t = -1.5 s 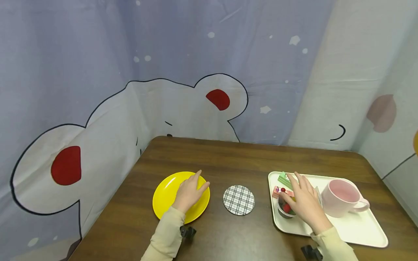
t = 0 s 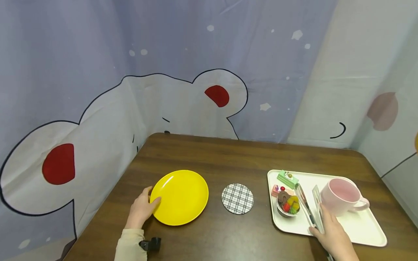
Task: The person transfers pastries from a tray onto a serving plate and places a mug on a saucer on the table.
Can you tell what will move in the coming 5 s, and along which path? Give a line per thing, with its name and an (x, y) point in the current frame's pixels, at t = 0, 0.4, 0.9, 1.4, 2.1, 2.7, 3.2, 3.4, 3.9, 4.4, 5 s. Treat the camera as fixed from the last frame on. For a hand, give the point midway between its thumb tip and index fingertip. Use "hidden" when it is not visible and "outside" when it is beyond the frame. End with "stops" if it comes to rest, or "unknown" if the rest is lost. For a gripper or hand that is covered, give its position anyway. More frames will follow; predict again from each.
metal tongs: (313, 216) (315, 215) (322, 208) (327, 213) (327, 227) (315, 221) (309, 215) (307, 214) (306, 216) (307, 224) (299, 207)
round fruit-topped cupcake: (288, 204) (288, 204) (288, 204) (288, 204) (288, 204) (284, 199) (281, 194) (280, 193) (282, 194) (285, 199) (276, 182)
right hand: (311, 214) (309, 216) (321, 215) (334, 231) (334, 243) (323, 234) (317, 226) (314, 224) (311, 229) (312, 238) (303, 219)

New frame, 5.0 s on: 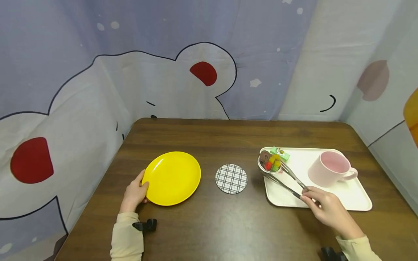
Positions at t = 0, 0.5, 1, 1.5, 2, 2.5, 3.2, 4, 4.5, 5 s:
metal tongs: (293, 185) (262, 164) (221, 166) (196, 171) (186, 174) (187, 175) (202, 175) (252, 171) (296, 173) (298, 176)
round fruit-topped cupcake: (270, 162) (242, 147) (198, 153) (170, 162) (161, 166) stops
right hand: (296, 196) (269, 176) (227, 174) (202, 178) (191, 180) (190, 178) (200, 179) (253, 181) (299, 187) (305, 191)

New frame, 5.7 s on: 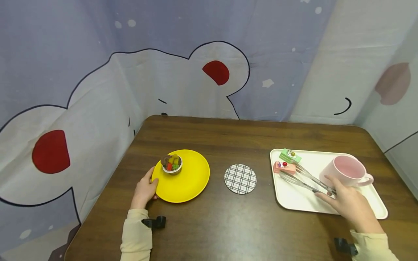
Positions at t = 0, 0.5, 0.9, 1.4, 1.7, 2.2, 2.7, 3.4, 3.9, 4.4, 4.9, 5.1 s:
metal tongs: (311, 183) (310, 185) (309, 183) (279, 176) (250, 179) (230, 183) (209, 186) (212, 188) (233, 179) (262, 169) (286, 166) (295, 165)
pink cake slice: (285, 167) (285, 167) (285, 163) (256, 158) (225, 165) (201, 173) (180, 181) (174, 187) stops
right hand: (316, 188) (315, 195) (315, 192) (285, 184) (258, 184) (234, 187) (213, 188) (217, 191) (239, 184) (267, 176) (290, 175) (299, 174)

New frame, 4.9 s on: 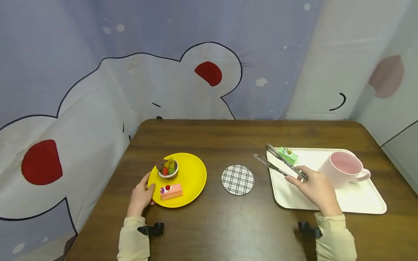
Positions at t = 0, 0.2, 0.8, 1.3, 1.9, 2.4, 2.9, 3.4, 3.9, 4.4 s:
metal tongs: (283, 165) (292, 164) (302, 164) (303, 166) (298, 168) (294, 167) (287, 164) (260, 167) (245, 168) (224, 175)
green cake slice: (287, 155) (287, 155) (287, 155) (287, 155) (283, 155) (278, 153) (270, 147) (243, 153) (225, 156) (205, 167)
right hand: (287, 174) (296, 173) (305, 173) (306, 176) (300, 177) (296, 175) (290, 171) (266, 174) (250, 173) (232, 181)

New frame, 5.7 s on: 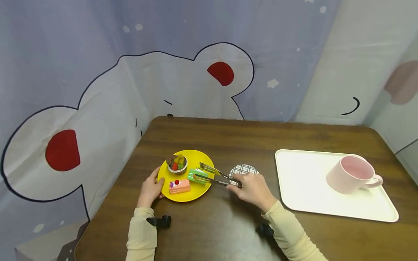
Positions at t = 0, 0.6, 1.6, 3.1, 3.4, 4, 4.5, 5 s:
metal tongs: (220, 178) (220, 177) (221, 178) (295, 170) (303, 173) (310, 180) (312, 185) (312, 186)
right hand: (228, 185) (229, 184) (229, 183) (297, 178) (308, 184) (313, 189) (314, 192) (317, 189)

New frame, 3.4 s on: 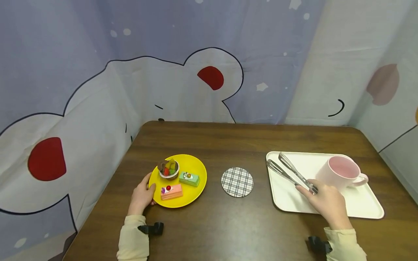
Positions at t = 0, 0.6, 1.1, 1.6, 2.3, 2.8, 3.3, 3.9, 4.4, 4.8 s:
metal tongs: (293, 174) (300, 180) (301, 185) (302, 186) (306, 191) stops
right hand: (298, 184) (303, 189) (304, 192) (307, 189) (346, 181) (348, 178) (356, 182) (361, 180) (355, 184) (344, 187)

